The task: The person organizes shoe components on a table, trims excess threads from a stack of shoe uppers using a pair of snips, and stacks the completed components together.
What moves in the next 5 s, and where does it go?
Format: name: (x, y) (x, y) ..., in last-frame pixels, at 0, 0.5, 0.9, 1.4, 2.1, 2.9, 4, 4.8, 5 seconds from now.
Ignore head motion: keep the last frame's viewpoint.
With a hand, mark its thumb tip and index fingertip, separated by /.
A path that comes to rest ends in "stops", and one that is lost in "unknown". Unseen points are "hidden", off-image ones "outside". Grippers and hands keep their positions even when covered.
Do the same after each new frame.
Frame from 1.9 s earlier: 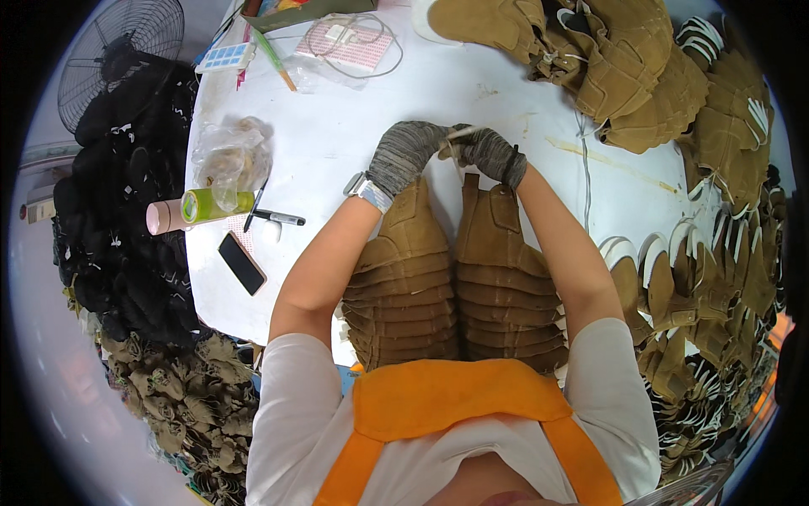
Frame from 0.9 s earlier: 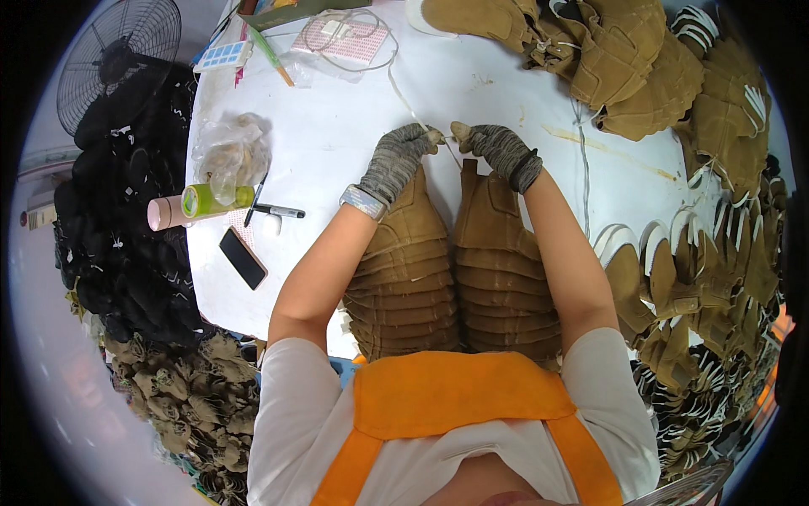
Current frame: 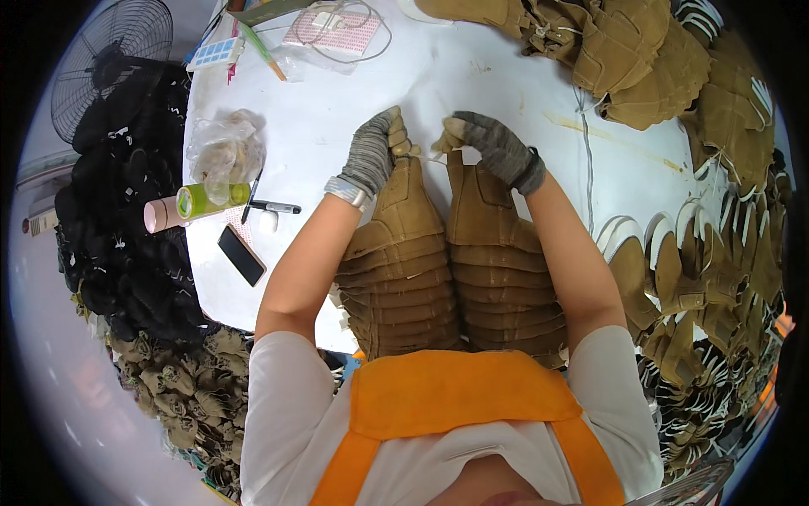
bundle of brown shoe uppers in two nested rows: (449, 268) (449, 268) (449, 268) (459, 284) (463, 278) stops
long white tying strip: (427, 158) (423, 164) (423, 168) (450, 131) (448, 140) (463, 168) (456, 144) (549, 144) (562, 140)
left hand: (391, 110)/(393, 126) (386, 122)/(377, 138) (377, 125)/(372, 142) (430, 138)/(437, 146) (422, 112)/(423, 127) (452, 167)/(451, 154) (449, 154)/(446, 151) (453, 160)/(446, 126) (458, 175)/(448, 163)
right hand: (451, 132)/(449, 140) (453, 147)/(445, 140) (462, 141)/(462, 139) (503, 135)/(503, 148) (467, 160)/(474, 159) (465, 128)/(468, 149) (462, 163)/(461, 144) (468, 165)/(467, 165) (468, 162)/(466, 169)

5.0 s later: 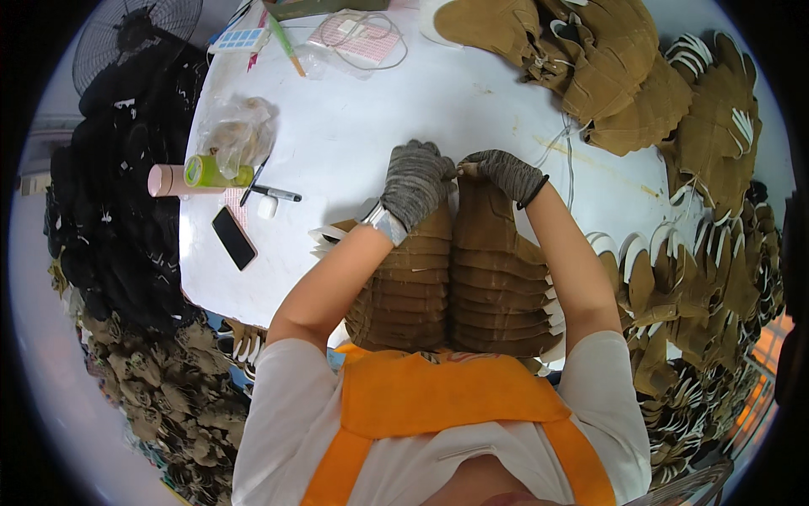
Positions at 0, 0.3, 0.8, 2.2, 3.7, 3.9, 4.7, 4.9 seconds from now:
bundle of brown shoe uppers in two nested rows: (450, 272) (450, 270) (449, 268) (460, 286) stops
long white tying strip: (546, 154) (557, 144) hidden hidden (508, 126) (534, 238) (623, 290) (622, 277)
left hand: (452, 179)/(444, 168) (455, 186)/(443, 181) (454, 200)/(442, 193) (444, 138)/(445, 137) (499, 174)/(496, 171) (537, 246)/(530, 235) (523, 376)/(531, 369) (456, 303)/(458, 284)
right hand: (462, 168)/(459, 175) (465, 174)/(461, 171) (460, 153)/(459, 146) (545, 310)/(551, 306) (546, 239)/(546, 224) (563, 240)/(551, 220) (621, 308)/(616, 305) (611, 302)/(610, 298)

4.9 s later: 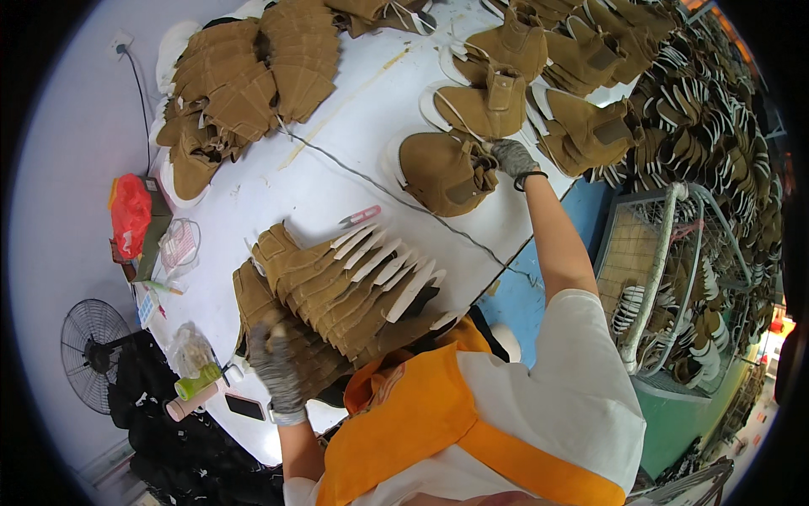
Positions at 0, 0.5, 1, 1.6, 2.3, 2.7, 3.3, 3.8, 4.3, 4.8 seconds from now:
long white tying strip: (465, 126) (454, 197) (414, 328) (503, 302) (475, 201) (438, 162) (405, 102) (460, 193) (409, 113) (390, 103)
left hand: (278, 332)/(272, 321) (341, 345)/(345, 323) (329, 279)/(351, 275) (486, 232)/(493, 240) (304, 169)/(321, 179) (194, 183)/(203, 168) (322, 117)/(328, 123) (493, 176)/(499, 173) (551, 268)/(552, 267) (496, 347)/(496, 330)
right hand: (484, 151)/(485, 149) (432, 271)/(425, 247) (529, 187)/(522, 172) (524, 197)/(518, 183) (605, 248)/(603, 251) (631, 215)/(616, 214) (528, 181)/(531, 182) (515, 233)/(497, 217) (522, 146)/(527, 147) (517, 130)/(520, 126)

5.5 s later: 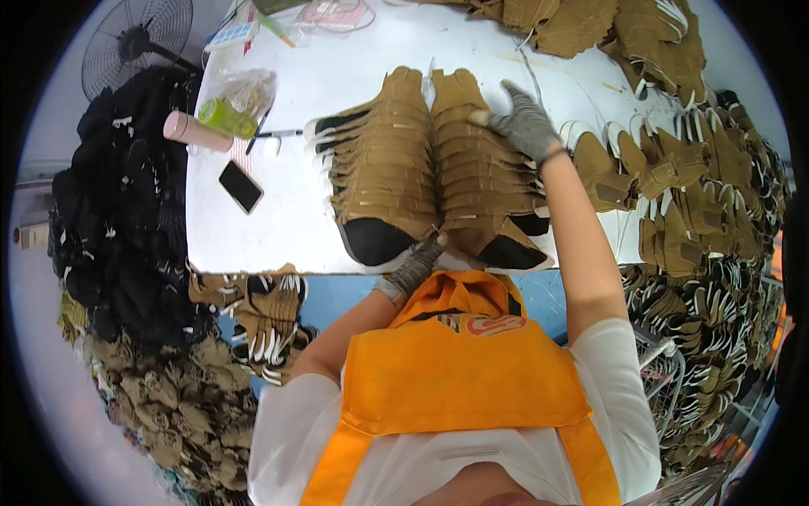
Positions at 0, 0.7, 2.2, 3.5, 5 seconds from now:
bundle of brown shoe uppers in two nested rows: (432, 171) (531, 185) hidden hidden hidden
bundle of brown shoe uppers with white toe edges: (556, 19) (556, 19) (556, 19) outside (415, 139)
left hand: (437, 235)/(443, 236) (513, 203)/(508, 196) (466, 237)/(460, 219) (391, 175)/(385, 152) (316, 143)/(304, 128)
right hand: (477, 114)/(508, 89) (551, 202)/(583, 176) (576, 237)/(575, 229) outside (549, 132)/(526, 130)

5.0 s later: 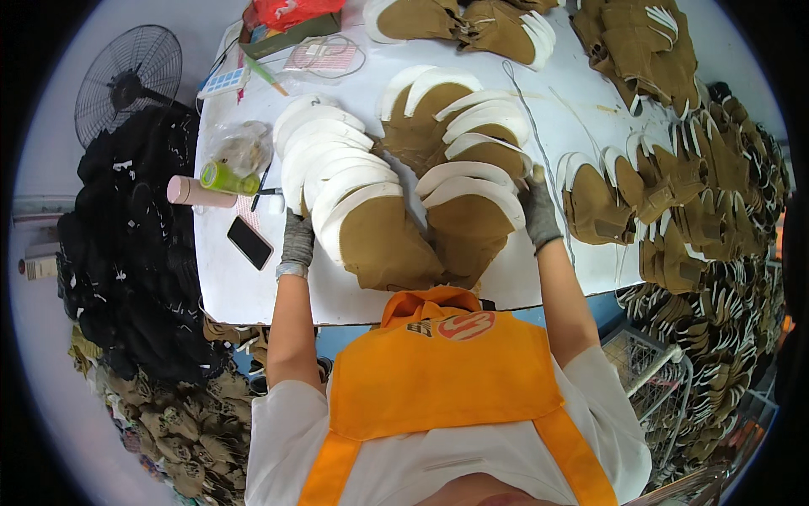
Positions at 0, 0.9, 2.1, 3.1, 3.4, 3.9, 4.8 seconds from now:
bundle of brown shoe uppers with white toe edges: (411, 190) (435, 151) (425, 161) (386, 239) (383, 238) (390, 234) (381, 245)
knotted white bundle tie: hidden hidden (440, 260) (418, 223) (418, 240) (418, 264) (398, 294)
left hand: (315, 206)/(301, 189) (299, 174)/(327, 171) (414, 248)/(425, 220) (367, 238)/(367, 196) (407, 265)/(396, 231) (410, 234)/(400, 228) (383, 321)/(390, 302)
right hand: (543, 173)/(519, 168) (504, 197)/(488, 162) (473, 245)/(469, 213) (465, 220)/(462, 185) (434, 285)/(441, 239) (434, 285)/(435, 256) (442, 316)/(434, 288)

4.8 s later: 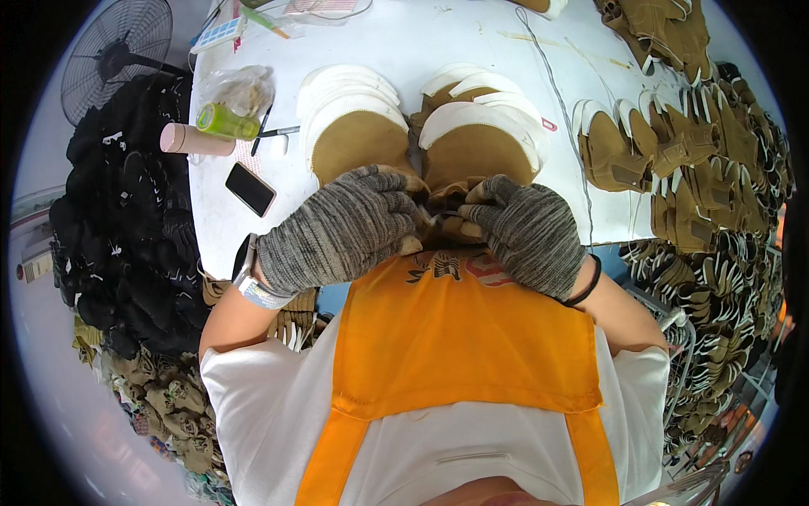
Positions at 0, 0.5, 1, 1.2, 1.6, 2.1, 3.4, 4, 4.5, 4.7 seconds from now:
bundle of brown shoe uppers with white toe edges: (421, 145) (403, 158) (398, 163) (395, 166) (391, 168) (401, 143) (465, 150) (452, 153) (436, 169) (432, 175)
pink thread snips: (549, 125) (549, 125) hidden hidden hidden hidden (523, 130) (618, 130) (508, 187) (501, 179)
knotted white bundle tie: (427, 218) (445, 244) (463, 241) (459, 242) (455, 203) (447, 176) (484, 135) (464, 106) (460, 104) (466, 122)
left hand: (413, 247)/(419, 226) (432, 252)/(432, 226) (442, 232)/(436, 212) (438, 244)/(436, 225) (430, 217)/(432, 194) (432, 185)/(427, 172) (470, 140)/(477, 134) (489, 126)/(483, 131) (474, 114)/(470, 105) (478, 124)/(475, 114)
right hand: (476, 243)/(467, 211) (471, 267)/(469, 239) (498, 252)/(496, 233) (481, 266)/(488, 249) (505, 176)/(503, 177) (474, 141)/(468, 136) (532, 125)/(532, 125) (640, 107)/(590, 117) (513, 161)/(490, 180) (509, 152)/(490, 172)

